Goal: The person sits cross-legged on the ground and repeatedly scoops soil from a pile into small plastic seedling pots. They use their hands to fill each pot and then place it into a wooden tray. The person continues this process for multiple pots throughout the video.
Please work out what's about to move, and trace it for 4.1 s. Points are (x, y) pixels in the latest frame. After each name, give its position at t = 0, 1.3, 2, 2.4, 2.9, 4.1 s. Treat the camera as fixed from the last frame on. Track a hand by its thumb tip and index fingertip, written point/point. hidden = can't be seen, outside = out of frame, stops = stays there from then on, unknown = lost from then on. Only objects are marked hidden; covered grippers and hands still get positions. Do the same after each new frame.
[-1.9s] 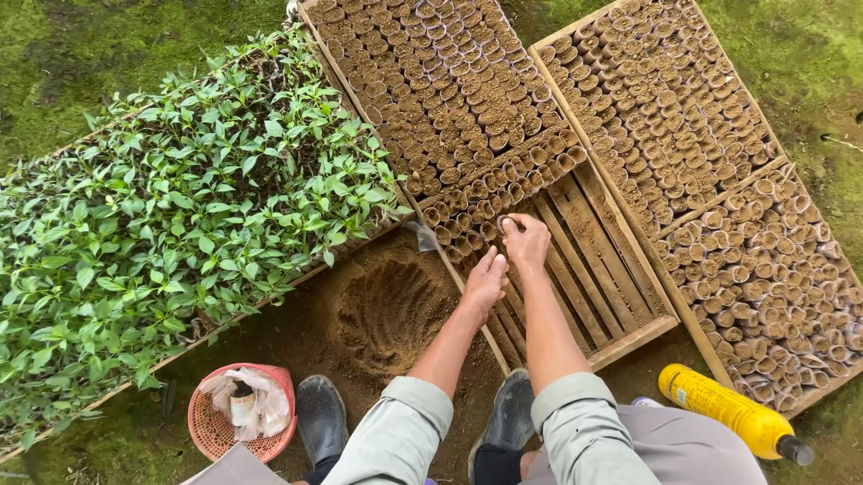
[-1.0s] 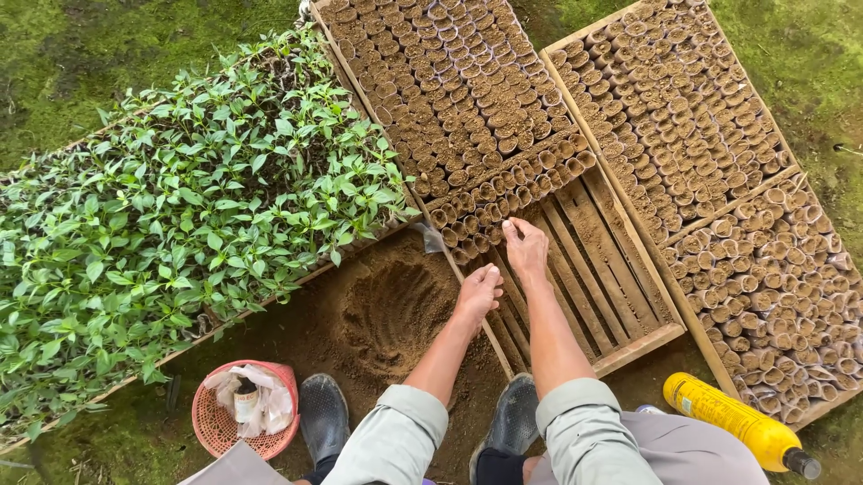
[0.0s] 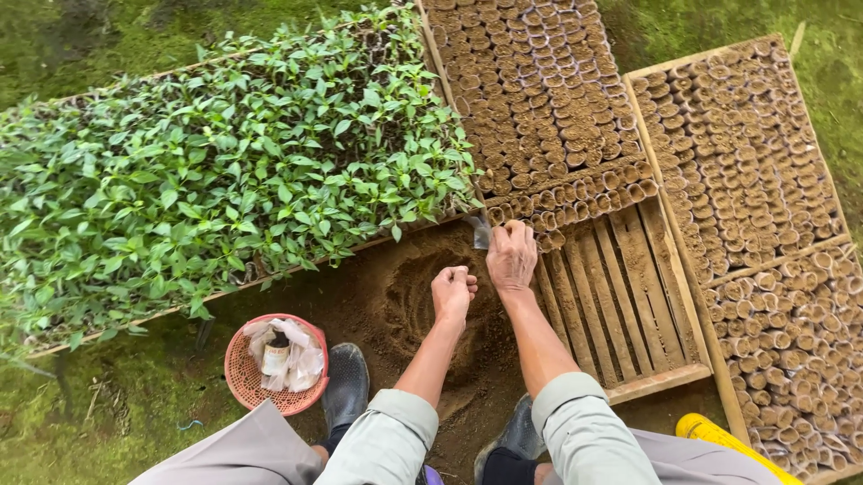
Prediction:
small clear plastic seedling pot: (481, 236) (440, 304) (427, 314) (429, 326) (436, 325) (436, 321)
left hand: (463, 270)/(469, 273) (442, 314)/(440, 313) (433, 314)/(432, 323) (435, 317)/(441, 329) (440, 327)/(445, 343) (428, 308)/(429, 311)
right hand: (493, 233)/(495, 234) (451, 303)/(462, 296) (433, 330)/(426, 321) (434, 334)/(430, 325) (440, 331)/(443, 318) (440, 329)/(447, 308)

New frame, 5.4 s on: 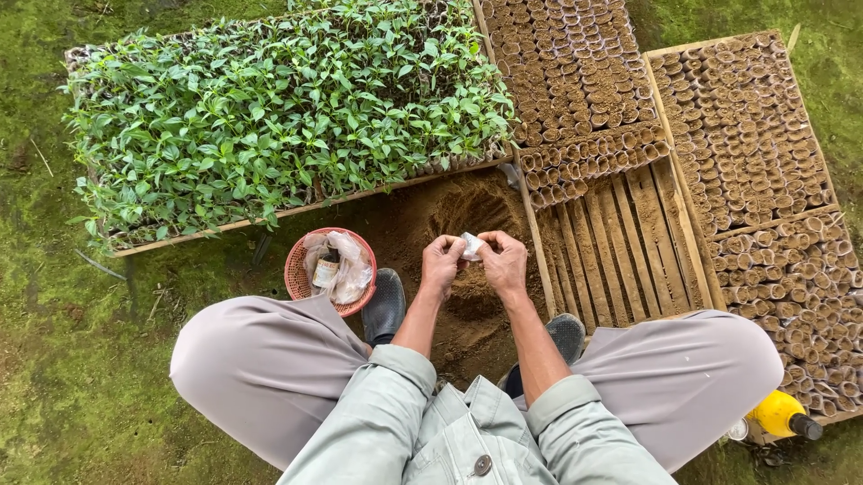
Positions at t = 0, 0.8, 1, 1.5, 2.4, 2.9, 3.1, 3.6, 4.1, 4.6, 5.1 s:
small clear plastic seedling pot: (471, 247) (475, 235) (473, 236) (455, 235) (440, 226) (452, 229) (454, 228) (455, 233) (466, 239) (463, 241) (458, 241)
left hand: (462, 238)/(462, 242) (477, 252)/(469, 233) (470, 246)/(469, 249) (452, 240)/(451, 243) (437, 233)/(438, 233) (450, 236)/(451, 237) (453, 238)/(455, 241) (458, 240)/(460, 243) (462, 243)/(464, 241) (460, 240)/(461, 240) (449, 239)/(454, 239)
right hand: (480, 242)/(480, 238) (481, 238)/(480, 233) (477, 242)/(474, 237) (466, 235)/(471, 233) (457, 257)/(451, 255) (463, 233)/(461, 225) (468, 233)/(465, 224) (466, 234)/(465, 227) (478, 243)/(473, 233) (471, 249)/(465, 245) (465, 250)/(461, 248)

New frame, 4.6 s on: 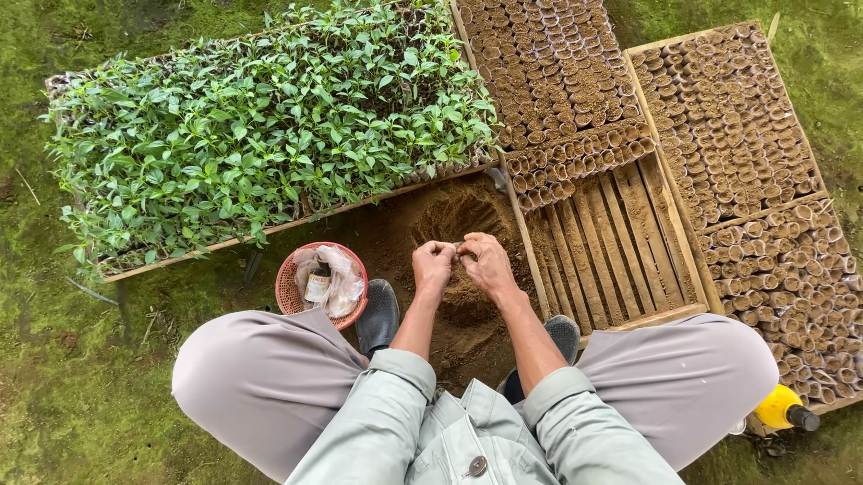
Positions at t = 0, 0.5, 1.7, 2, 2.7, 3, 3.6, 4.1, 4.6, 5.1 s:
small clear plastic seedling pot: (456, 251) (451, 251) (441, 239) (439, 239) (435, 231) (437, 230) (444, 238) stops
left hand: (453, 250)/(454, 249) (442, 248)/(447, 248) (433, 234)/(434, 228) (427, 232)/(430, 226) (422, 225)/(426, 219) (423, 224)/(429, 218) (432, 230)/(436, 225) (434, 230)/(438, 226) (439, 228)/(442, 224) (440, 226)/(443, 222)
right hand: (464, 258)/(459, 255) (458, 261)/(454, 258) (446, 248)/(443, 231) (445, 231)/(445, 230) (445, 271)/(441, 248) (461, 269)/(460, 261) (462, 227)/(459, 221) (461, 231)/(455, 226) stops

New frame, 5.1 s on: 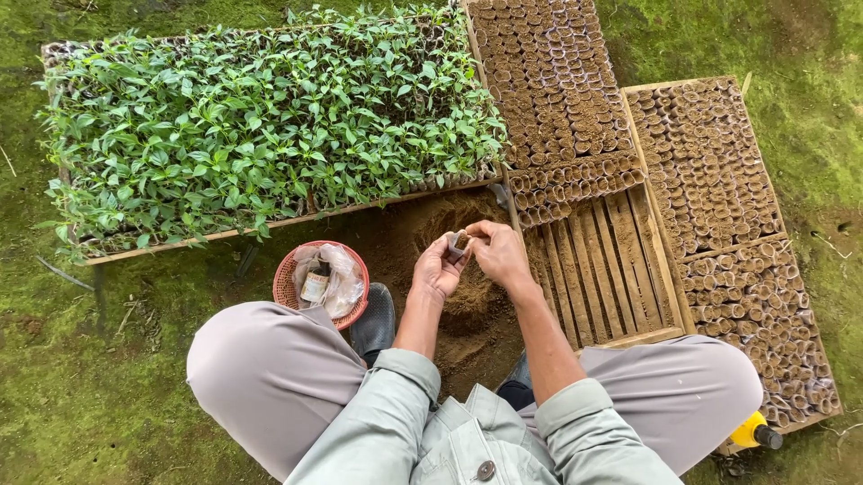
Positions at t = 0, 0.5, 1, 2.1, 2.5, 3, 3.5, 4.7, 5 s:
small clear plastic seedling pot: (457, 245) (457, 253) (458, 243) (453, 238) (455, 228) (453, 229) (462, 235) stops
left hand: (444, 236)/(448, 233) (453, 243)/(457, 243) (449, 233)/(456, 228) (439, 231)/(450, 228) (441, 224)/(451, 214) (440, 225)/(448, 216) (447, 230)/(454, 222) stops
right hand: (477, 244)/(469, 234) (468, 252)/(465, 249) (464, 252)/(466, 236) (479, 233)/(480, 224) (446, 282)/(453, 252) (460, 279)/(461, 272) (483, 229)/(480, 222) (471, 245)/(467, 233) (472, 245)/(466, 236)

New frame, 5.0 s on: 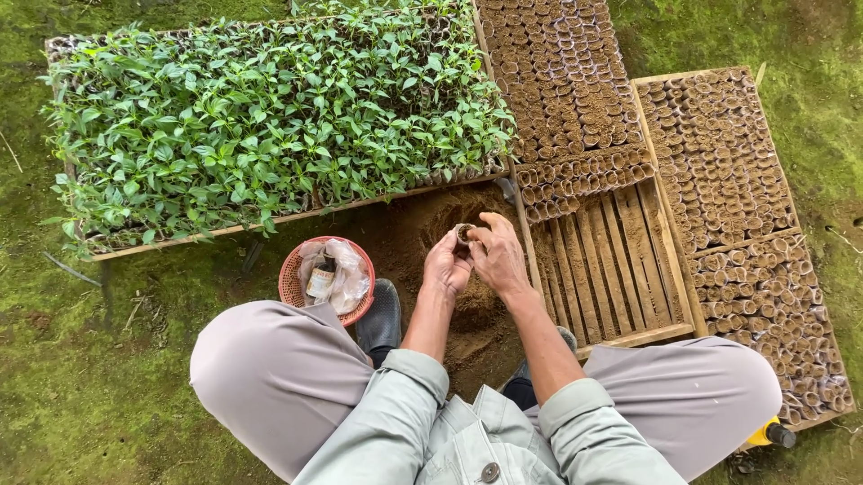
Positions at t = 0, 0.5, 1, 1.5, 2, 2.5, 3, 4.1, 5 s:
small clear plastic seedling pot: (464, 236) (453, 234) (445, 237) (451, 234) (457, 232) (460, 231) (458, 230) (441, 228) (460, 230)
left hand: (449, 230)/(456, 225) (437, 229)/(447, 226) (431, 231)/(437, 231) (436, 228)/(444, 223) (443, 226)/(448, 220) (448, 227)/(453, 221) (448, 223)/(454, 219) (428, 221)/(434, 220) (446, 225)/(450, 225)
right hand: (474, 242)/(468, 233) (483, 236)/(479, 225) (450, 291)/(453, 265) (470, 265)/(469, 257) (472, 225)/(467, 217) (477, 226)/(466, 220) (460, 226)/(467, 219) (455, 273)/(453, 265) (474, 229)/(462, 221)

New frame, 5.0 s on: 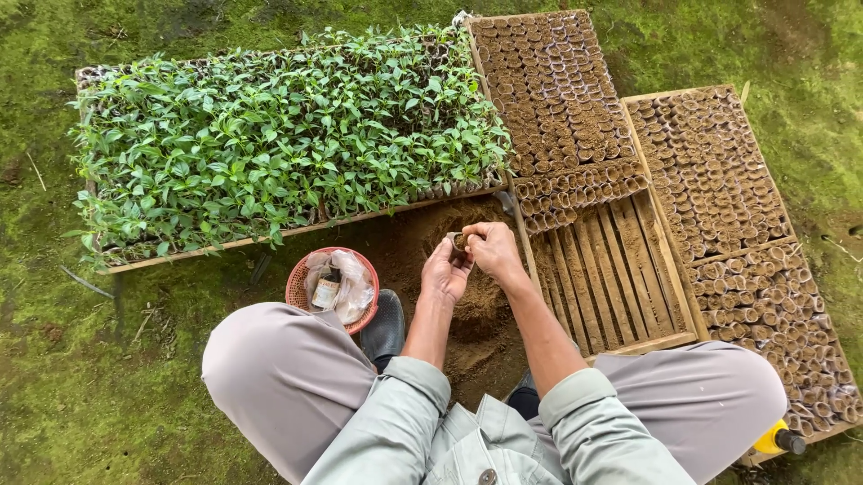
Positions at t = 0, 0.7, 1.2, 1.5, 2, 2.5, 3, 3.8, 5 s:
small clear plastic seedling pot: (458, 242) (457, 246) (450, 239) (450, 239) (452, 237) (461, 237) (462, 238) (502, 244) (586, 222)
left hand: (445, 238)/(449, 238) (443, 239)/(448, 240) (437, 236)/(443, 232) (433, 234)/(443, 232) (436, 230)/(445, 228) (446, 231)/(453, 229) (448, 231)/(455, 228) (492, 238)/(498, 237) (561, 242)/(551, 240)
right hand: (470, 241)/(459, 233) (463, 231)/(468, 228) (453, 286)/(456, 266) (462, 300)/(461, 289) (481, 247)/(484, 239) (469, 233)/(462, 225) (460, 232)/(469, 226) (514, 235)/(514, 230) (582, 216)/(584, 213)

